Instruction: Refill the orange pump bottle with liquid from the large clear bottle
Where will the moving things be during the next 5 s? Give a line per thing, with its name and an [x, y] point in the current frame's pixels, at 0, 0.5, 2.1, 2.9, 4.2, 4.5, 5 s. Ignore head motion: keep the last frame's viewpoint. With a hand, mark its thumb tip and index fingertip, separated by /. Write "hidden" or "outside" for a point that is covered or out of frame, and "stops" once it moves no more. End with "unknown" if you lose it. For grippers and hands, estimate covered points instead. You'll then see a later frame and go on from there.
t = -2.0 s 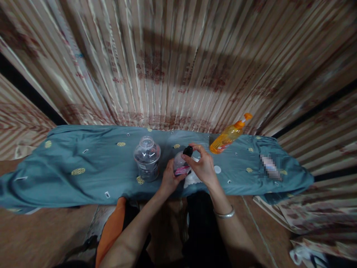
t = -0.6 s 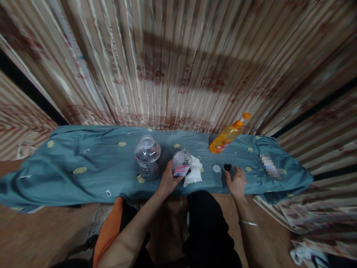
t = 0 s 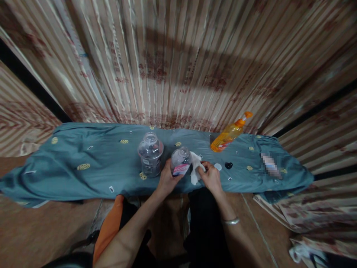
small clear bottle with pink label: [181, 162] [177, 164] [188, 156] [179, 152] [200, 166] [205, 146] [191, 155]
white paper tissue: [196, 168] [191, 169] [189, 173] [185, 178] [182, 167] [186, 167] [183, 171]
left hand: [182, 175]/[175, 159] [181, 180]/[172, 164] [189, 165]/[186, 158] [179, 177]/[176, 160] [196, 192]/[189, 168] [194, 185]/[192, 173] [181, 187]/[185, 176]
right hand: [196, 167]/[195, 168] [197, 159]/[198, 156] [180, 168]/[180, 156] [173, 150]/[183, 141] [193, 179]/[196, 166] [192, 157]/[200, 153] [181, 166]/[191, 162]

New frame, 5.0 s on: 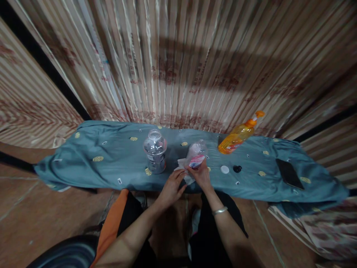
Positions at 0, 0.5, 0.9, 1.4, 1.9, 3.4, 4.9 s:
small clear bottle with pink label: [197, 155] [196, 155] [195, 158] [195, 156] [195, 156] [191, 148] [191, 149]
white paper tissue: [186, 169] [194, 171] stops
large clear bottle with orange and black label: [156, 152] [156, 152] [155, 151] [156, 148] [160, 154] [155, 160] [149, 160]
left hand: [185, 185]/[189, 175] [160, 174]/[149, 159] [162, 166]/[145, 151] [146, 162]/[145, 158] [143, 163]/[152, 162] [138, 165]/[137, 164] [132, 167]/[127, 160]
right hand: [186, 165]/[196, 161] [187, 168]/[200, 154] [176, 174]/[196, 148] [147, 158]/[158, 145] [151, 168]/[162, 149] [187, 158]/[193, 148] [187, 158]/[194, 148]

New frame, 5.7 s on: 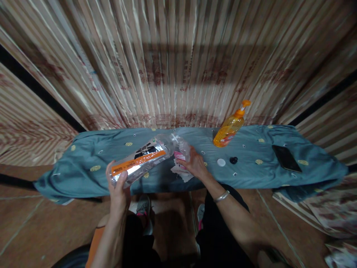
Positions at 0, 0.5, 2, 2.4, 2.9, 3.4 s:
large clear bottle with orange and black label: [140, 161] [143, 154] [142, 153] stops
left hand: [127, 170]/[116, 162] [127, 162]/[117, 154] [124, 163]/[118, 152] [122, 163]/[118, 152] stops

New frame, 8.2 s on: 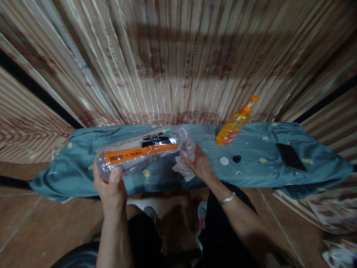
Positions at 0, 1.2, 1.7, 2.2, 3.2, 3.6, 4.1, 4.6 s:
large clear bottle with orange and black label: [138, 152] hidden hidden [142, 152] [145, 152] stops

